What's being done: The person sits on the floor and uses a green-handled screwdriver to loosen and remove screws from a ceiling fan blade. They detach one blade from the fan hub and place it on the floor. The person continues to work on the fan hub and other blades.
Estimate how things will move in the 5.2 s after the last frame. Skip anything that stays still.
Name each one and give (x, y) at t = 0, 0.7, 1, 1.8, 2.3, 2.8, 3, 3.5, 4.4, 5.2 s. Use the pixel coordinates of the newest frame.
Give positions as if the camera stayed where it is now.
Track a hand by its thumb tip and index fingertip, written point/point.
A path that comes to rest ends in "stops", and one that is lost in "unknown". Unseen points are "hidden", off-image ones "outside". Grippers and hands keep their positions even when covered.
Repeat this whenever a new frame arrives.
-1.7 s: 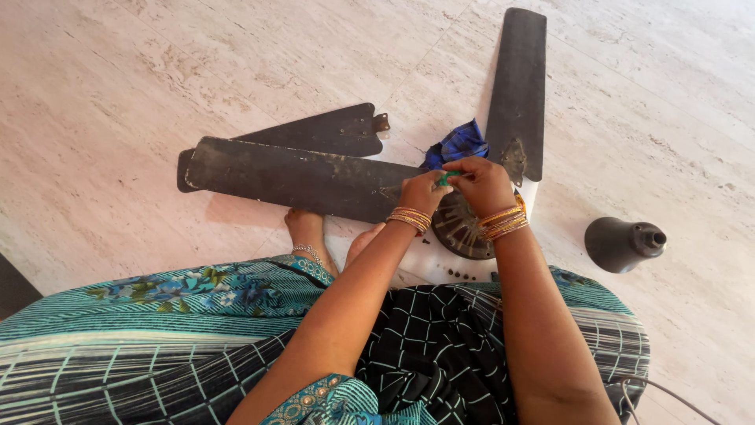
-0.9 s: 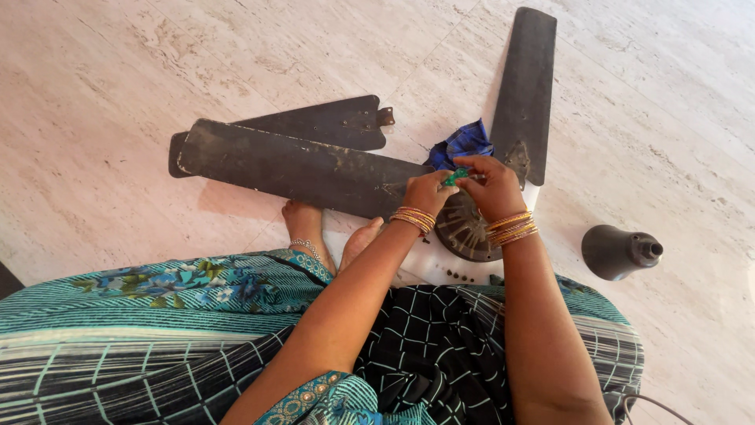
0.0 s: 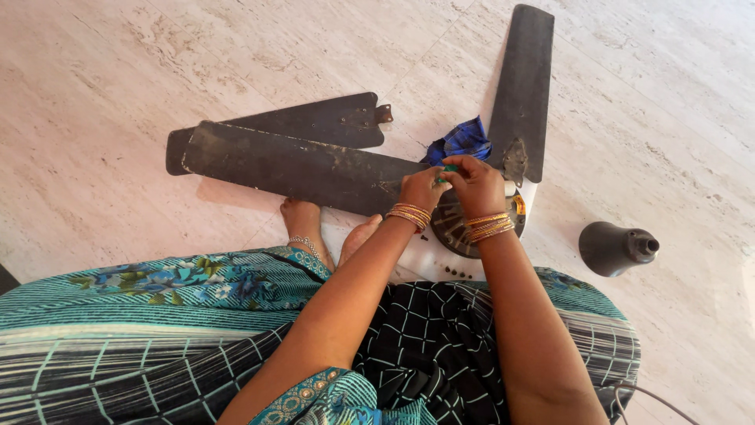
green-handled screwdriver: (445, 174) (445, 177) (413, 135) (402, 191) (453, 241) (443, 224) (441, 223) (439, 225) (452, 232) (460, 241)
ceiling fan hub with attached blade: (468, 218) (468, 218) (468, 218) (468, 218) (478, 215) (478, 212) (478, 211) (477, 210) (487, 211) (490, 208)
blue checked cloth: (460, 142) (460, 142) (460, 142) (460, 142) (460, 142) (460, 142) (460, 142) (460, 142) (525, 134) (566, 198)
left hand: (450, 184)/(444, 168) (449, 191)/(445, 175) (425, 152)/(422, 140) (414, 199)/(414, 196) (461, 250)/(455, 256) (452, 232)/(450, 239) (449, 230)/(447, 238) (449, 232)/(445, 239) (458, 243)/(450, 247) (466, 252)/(456, 254)
right hand: (446, 173)/(448, 162) (479, 174)/(494, 151) (536, 194)/(550, 180) (506, 224)/(522, 209) (517, 220)/(523, 199) (508, 227)/(523, 223) (498, 248)/(506, 243) (528, 231)/(522, 229) (516, 146)/(509, 146) (549, 212)/(550, 196)

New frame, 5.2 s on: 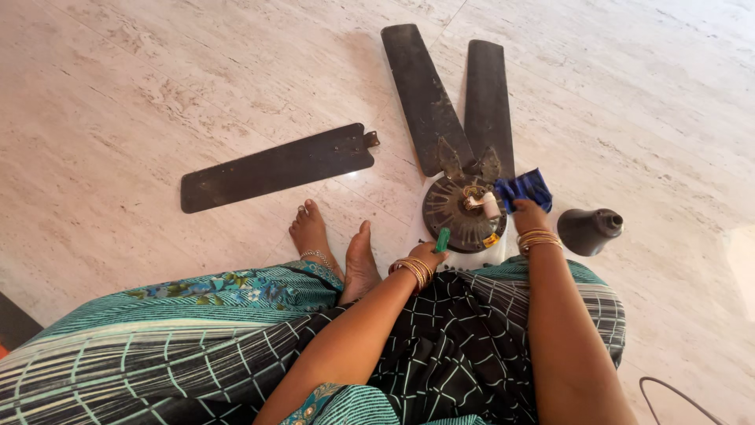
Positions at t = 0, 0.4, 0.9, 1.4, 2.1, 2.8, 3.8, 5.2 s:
green-handled screwdriver: (441, 244) (442, 241) (412, 216) (427, 229) (436, 229) (433, 221) (410, 222) (414, 208)
left hand: (448, 253)/(440, 257) (447, 250)/(440, 249) (420, 220)/(418, 230) (434, 235)/(431, 236) (441, 236)/(441, 242) (438, 226)/(435, 230) (417, 222)/(418, 229) (421, 213)/(423, 222)
right hand: (514, 207)/(514, 194) (483, 219)/(487, 213) (477, 247)/(483, 241) (483, 234)/(486, 230) (484, 239)/(492, 237) (495, 218)/(496, 208) (495, 232)/(496, 222) (573, 393)/(565, 396)

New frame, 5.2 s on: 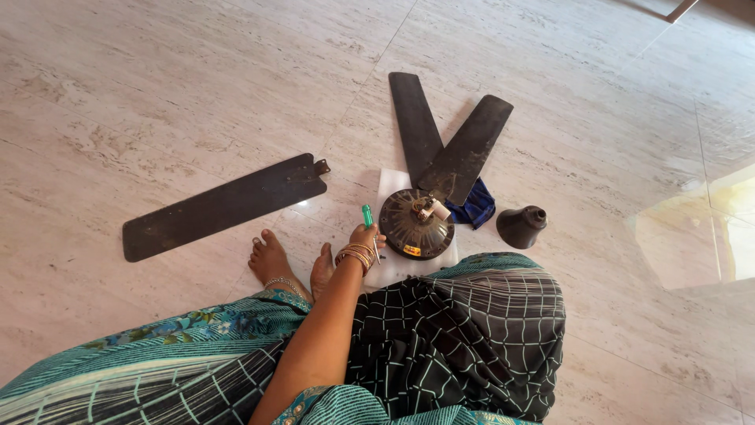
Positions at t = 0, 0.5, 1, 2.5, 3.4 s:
green-handled screwdriver: (368, 221) (379, 213) (402, 206) (421, 215) (408, 221)
left hand: (375, 225)/(378, 233) (387, 217)/(384, 223) (410, 215)/(407, 212) (329, 215)/(314, 181) (339, 202)/(330, 167)
right hand: (532, 363)/(526, 368) (453, 252)/(448, 249) (403, 233)/(401, 226) (404, 210)/(400, 213) (388, 217)/(385, 218)

